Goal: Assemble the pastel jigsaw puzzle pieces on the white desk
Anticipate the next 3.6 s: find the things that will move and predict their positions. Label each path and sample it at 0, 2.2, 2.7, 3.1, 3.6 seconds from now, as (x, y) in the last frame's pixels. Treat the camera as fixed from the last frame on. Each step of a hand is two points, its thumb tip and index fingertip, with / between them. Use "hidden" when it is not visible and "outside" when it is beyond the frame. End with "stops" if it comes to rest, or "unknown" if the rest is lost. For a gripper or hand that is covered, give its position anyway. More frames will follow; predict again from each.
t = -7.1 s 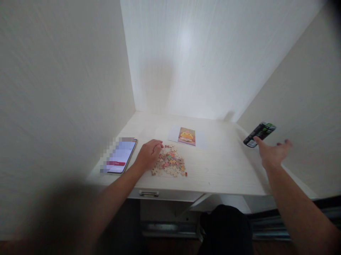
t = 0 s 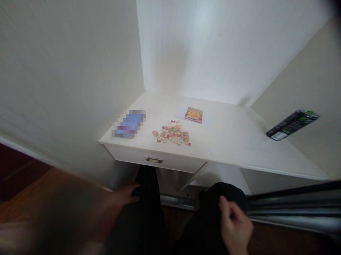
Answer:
left hand: (139, 198)/(141, 186) (191, 179)/(191, 183) (197, 134)/(190, 124) (182, 131)/(185, 127) (168, 121)/(167, 123)
right hand: (211, 204)/(213, 218) (200, 124)/(201, 118) (203, 124)/(202, 118) stops

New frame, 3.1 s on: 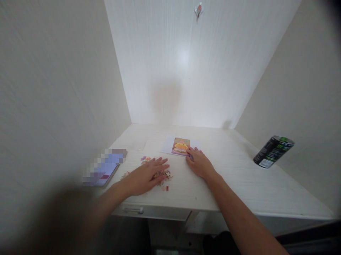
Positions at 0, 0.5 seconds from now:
left hand: (163, 174)/(168, 165) (149, 159)/(150, 161)

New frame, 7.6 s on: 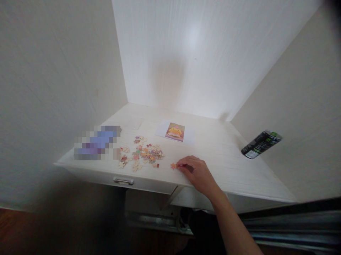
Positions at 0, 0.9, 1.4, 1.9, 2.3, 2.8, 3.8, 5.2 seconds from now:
peach and cream puzzle piece: hidden hidden hidden hidden hidden hidden (137, 156) (139, 168)
right hand: (179, 167)/(177, 167) (180, 167)/(175, 169) (182, 166)/(177, 168) (186, 160)/(185, 158) (149, 169)/(148, 164) (135, 167)/(131, 165) (139, 156)/(146, 153) (139, 219)/(136, 218)

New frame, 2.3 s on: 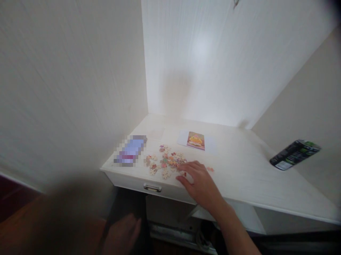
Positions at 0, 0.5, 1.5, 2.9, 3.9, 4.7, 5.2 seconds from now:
peach and cream puzzle piece: hidden hidden (172, 163) (170, 175) stops
left hand: (139, 222)/(137, 230) (135, 222)/(132, 232) (170, 172)/(167, 166) (155, 169)/(158, 164) (160, 159)/(160, 157) (155, 154)/(155, 153) (162, 158)/(160, 159)
right hand: (181, 176)/(179, 171) (167, 174)/(162, 172) (176, 164)/(179, 160) (167, 226)/(164, 225) (174, 230)/(171, 228) (174, 233)/(170, 227) (173, 233)/(170, 228)

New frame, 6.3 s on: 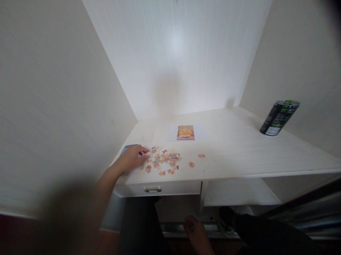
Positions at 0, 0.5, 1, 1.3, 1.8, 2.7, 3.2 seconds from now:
left hand: (147, 156)/(149, 154) (148, 151)/(150, 153) (148, 151)/(147, 152) (155, 147)/(155, 145) (160, 144)/(158, 144) (165, 144)/(164, 148) (168, 142)/(169, 142)

